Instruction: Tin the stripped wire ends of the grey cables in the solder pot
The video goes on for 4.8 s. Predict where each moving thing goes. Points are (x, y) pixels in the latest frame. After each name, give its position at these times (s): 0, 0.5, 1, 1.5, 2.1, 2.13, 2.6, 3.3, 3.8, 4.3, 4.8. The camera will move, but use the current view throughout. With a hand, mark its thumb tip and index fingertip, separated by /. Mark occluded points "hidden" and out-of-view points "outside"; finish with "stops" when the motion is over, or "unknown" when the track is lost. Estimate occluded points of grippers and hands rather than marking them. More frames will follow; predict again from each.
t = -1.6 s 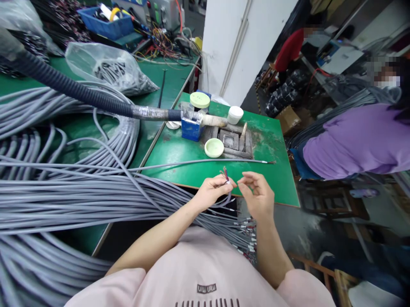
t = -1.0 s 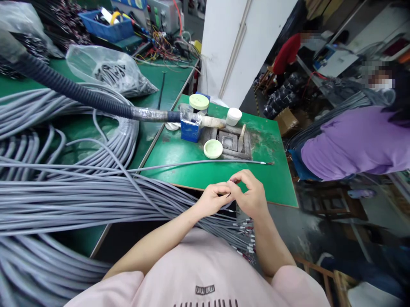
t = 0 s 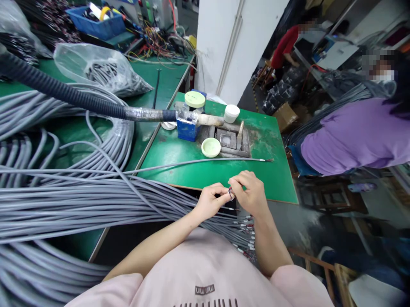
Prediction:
grey cable with stripped wire ends: (229, 197) (222, 203) (219, 203) (216, 205) (210, 220) (210, 220) (210, 222) (208, 214) (215, 208) (210, 198) (213, 185)
left hand: (234, 194)/(233, 197) (231, 194)/(228, 198) (225, 190)/(224, 193) (219, 188)/(220, 190) (217, 210)/(218, 216) (216, 210)/(218, 216) (215, 212)/(218, 218) (211, 197)/(215, 204) (221, 194)/(222, 196) (211, 177)/(214, 181) (236, 247)/(245, 245)
right hand: (231, 179)/(230, 188) (230, 180)/(231, 185) (230, 181)/(227, 187) (230, 181)/(226, 182) (220, 189)/(216, 191) (220, 189)/(217, 192) (221, 192)/(221, 192) (241, 167)/(240, 170) (217, 177)/(218, 179) (221, 189)/(210, 186) (237, 151)/(234, 144)

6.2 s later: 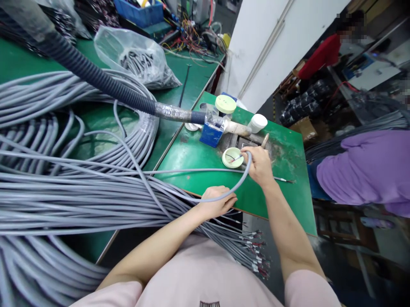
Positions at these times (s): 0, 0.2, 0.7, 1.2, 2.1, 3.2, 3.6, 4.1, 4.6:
grey cable with stripped wire ends: (229, 193) (229, 193) (229, 191) (208, 170) (208, 162) (254, 240) (253, 237) (246, 247) (250, 233)
left hand: (236, 199)/(234, 199) (236, 198)/(234, 198) (236, 199)/(234, 198) (237, 199)/(235, 199) (238, 199)/(236, 199) (255, 225)/(253, 220) (263, 231)/(249, 233) (260, 225)/(243, 232) (249, 212)/(241, 210)
right hand: (242, 154)/(240, 153) (242, 153)/(239, 153) (243, 149)/(240, 150) (266, 136)/(263, 137) (259, 135)/(258, 136) (262, 247)/(256, 244) (251, 237)/(246, 247) (245, 236)/(241, 247) (246, 233)/(243, 244)

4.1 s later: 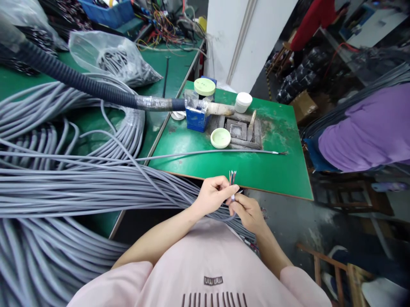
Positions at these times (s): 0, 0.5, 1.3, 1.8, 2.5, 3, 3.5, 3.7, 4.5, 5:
grey cable with stripped wire ends: (232, 208) (235, 197) (232, 196) (235, 208) (236, 202) (244, 181) (237, 163) (237, 159) (237, 160) (247, 176)
left hand: (240, 186)/(227, 196) (230, 177)/(225, 179) (231, 177)/(226, 180) (229, 178)/(225, 180) (233, 180)/(228, 182) (229, 174)/(230, 174) (224, 168)/(224, 170) (224, 166)/(225, 168) (224, 166)/(225, 167) (231, 180)/(229, 183)
right hand: (232, 201)/(230, 211) (233, 199)/(232, 208) (231, 199)/(229, 205) (233, 186)/(230, 186) (236, 175)/(237, 182) (251, 146)/(253, 151) (242, 129)/(242, 133) (241, 129)/(241, 132) (242, 129)/(241, 131) (256, 137)/(251, 135)

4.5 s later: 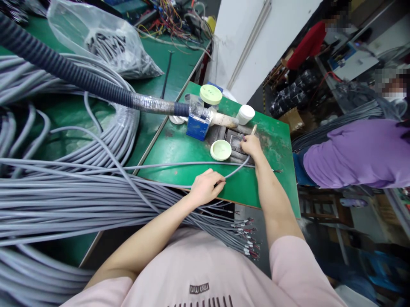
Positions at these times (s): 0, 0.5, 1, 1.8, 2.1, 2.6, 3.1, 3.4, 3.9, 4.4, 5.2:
grey cable with stripped wire ends: (233, 173) (248, 197) (257, 235) (256, 244) (257, 245) hidden hidden hidden hidden hidden hidden
grey cable with stripped wire ends: (190, 163) (190, 163) (190, 163) (190, 163) (190, 163) (190, 163) (197, 175) (226, 213) (235, 218) (233, 213) (239, 224)
left hand: (224, 183)/(224, 183) (230, 199)/(227, 201) (224, 230)/(222, 235) (221, 236)/(220, 241) (221, 233)/(221, 238) (225, 204)/(224, 203) (211, 179)/(208, 179) (213, 215)/(209, 213) (252, 220)/(242, 221) (245, 199)/(235, 198) (248, 206)/(239, 209)
right hand: (242, 143)/(241, 143) (261, 159)/(255, 154) (264, 193)/(250, 178) (264, 210)/(253, 191) (263, 218)/(258, 195) (268, 218)/(267, 200) (245, 212)/(234, 204) (287, 200)/(276, 193) (231, 226)/(226, 232) (235, 220)/(229, 226) (246, 203)/(239, 195)

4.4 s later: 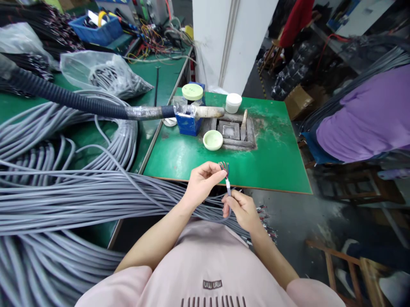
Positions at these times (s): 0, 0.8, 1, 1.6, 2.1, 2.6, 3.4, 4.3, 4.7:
grey cable with stripped wire ends: (229, 193) (233, 201) (232, 198) (221, 190) (225, 182) (226, 181) (227, 173) (224, 183) (225, 183)
left hand: (227, 172)/(221, 175) (230, 178)/(226, 184) (227, 175)/(225, 178) (216, 167)/(215, 166) (201, 165)/(202, 166) stops
right hand: (227, 197)/(224, 204) (232, 177)/(226, 172) (232, 177)/(228, 174) (223, 148)/(226, 156) (212, 137)/(215, 140) (213, 134)/(217, 136) (233, 126)/(235, 128) (214, 133)/(218, 136) (212, 136)/(217, 137)

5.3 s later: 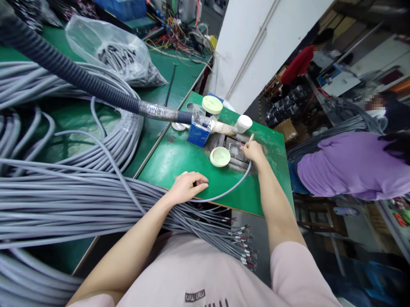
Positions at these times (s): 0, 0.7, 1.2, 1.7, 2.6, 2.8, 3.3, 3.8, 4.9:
grey cable with stripped wire ends: (227, 192) (228, 196) (234, 216) (235, 223) (235, 241) (233, 243) (230, 244) (227, 246) (233, 219)
left hand: (207, 185)/(207, 184) (207, 184)/(207, 184) (227, 185)/(224, 179) (229, 191)/(228, 189) (246, 224)/(239, 231) (247, 232)/(243, 237) (244, 225)/(240, 230) (241, 227)/(235, 234) (239, 222)/(229, 229)
right hand: (242, 147)/(243, 151) (244, 148)/(244, 154) (227, 179)/(229, 189) (234, 191)/(230, 184) (239, 205)/(234, 213) (257, 194)/(250, 200) (238, 206)/(231, 203) (238, 200)/(235, 209) (237, 192)/(235, 206)

